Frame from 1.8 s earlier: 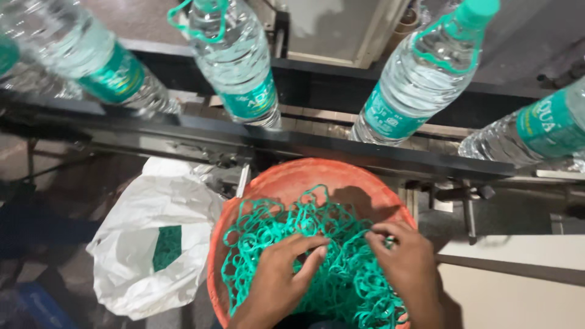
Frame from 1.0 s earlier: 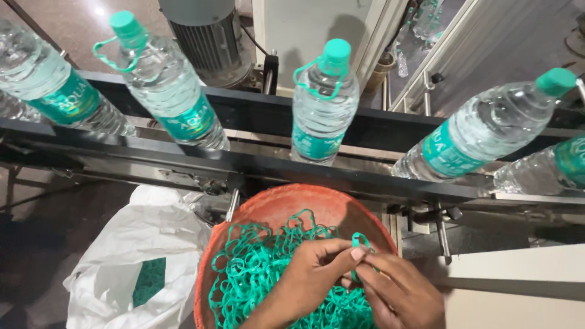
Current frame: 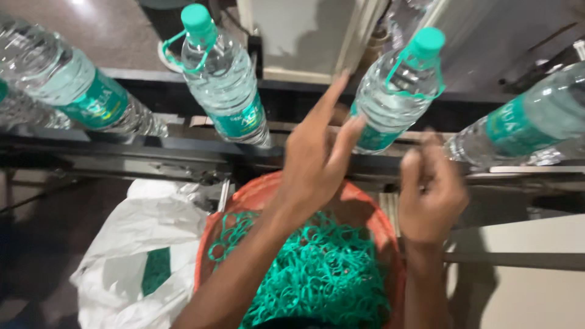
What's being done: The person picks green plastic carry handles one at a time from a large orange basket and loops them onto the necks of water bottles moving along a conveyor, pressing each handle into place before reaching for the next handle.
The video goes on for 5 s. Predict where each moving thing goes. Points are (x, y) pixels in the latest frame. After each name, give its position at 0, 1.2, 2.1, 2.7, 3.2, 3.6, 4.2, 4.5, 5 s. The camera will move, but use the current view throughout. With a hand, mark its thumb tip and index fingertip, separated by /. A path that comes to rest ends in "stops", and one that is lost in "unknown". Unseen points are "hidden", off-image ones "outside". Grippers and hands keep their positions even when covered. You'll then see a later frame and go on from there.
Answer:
left hand: (350, 134)/(341, 104) outside (496, 255)/(486, 244) outside outside (582, 225)/(566, 214) outside outside outside
right hand: (401, 161)/(409, 146) outside (509, 255)/(508, 243) outside (579, 217)/(569, 206) (541, 217)/(542, 211) outside outside outside

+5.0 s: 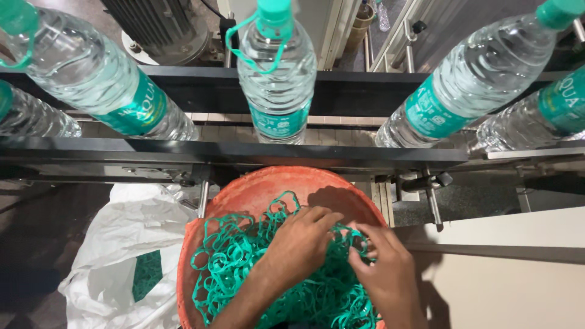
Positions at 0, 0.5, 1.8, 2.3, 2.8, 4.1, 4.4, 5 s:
green plastic carry handle: (353, 238) (447, 190) hidden hidden hidden (435, 51) stops
left hand: (333, 238)/(341, 217) (442, 190)/(442, 168) (449, 231)/(447, 216) unknown
right hand: (351, 249)/(357, 225) (456, 209)/(471, 184) (405, 249)/(403, 239) unknown

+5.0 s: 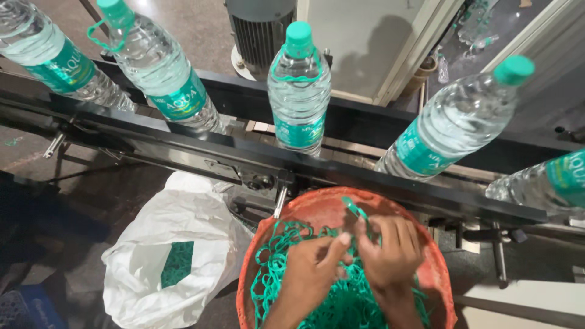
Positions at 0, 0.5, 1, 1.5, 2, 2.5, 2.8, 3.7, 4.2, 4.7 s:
green plastic carry handle: (357, 213) (492, 129) (484, 116) (476, 103) (469, 91) stops
green plastic carry handle: hidden hidden hidden hidden (548, 273) outside outside outside stops
left hand: (343, 238)/(346, 248) (459, 132)/(468, 126) (465, 74)/(454, 76) outside/(418, 264) (524, 324)/(501, 273) outside outside outside outside outside
right hand: (359, 223)/(372, 219) (505, 153)/(532, 125) (505, 99)/(511, 88) (449, 292)/(441, 276) (542, 273)/(542, 260) outside outside outside outside outside

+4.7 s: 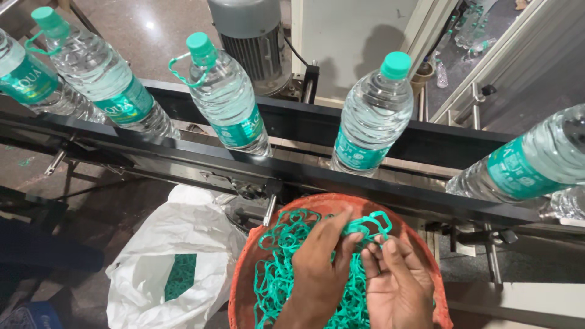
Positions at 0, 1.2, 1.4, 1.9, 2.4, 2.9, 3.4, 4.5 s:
green plastic carry handle: (368, 226) (439, 167) (419, 131) (387, 187) (401, 294) outside outside hidden
left hand: (354, 234)/(347, 209) (438, 163)/(415, 129) (411, 128)/(395, 109) (371, 183)/(364, 156) (387, 304)/(372, 277) outside outside/(460, 323) outside
right hand: (394, 248)/(388, 241) (465, 146)/(457, 129) (441, 110)/(431, 97) (403, 159)/(390, 147) (433, 297)/(399, 278) outside (453, 271)/(447, 238) outside

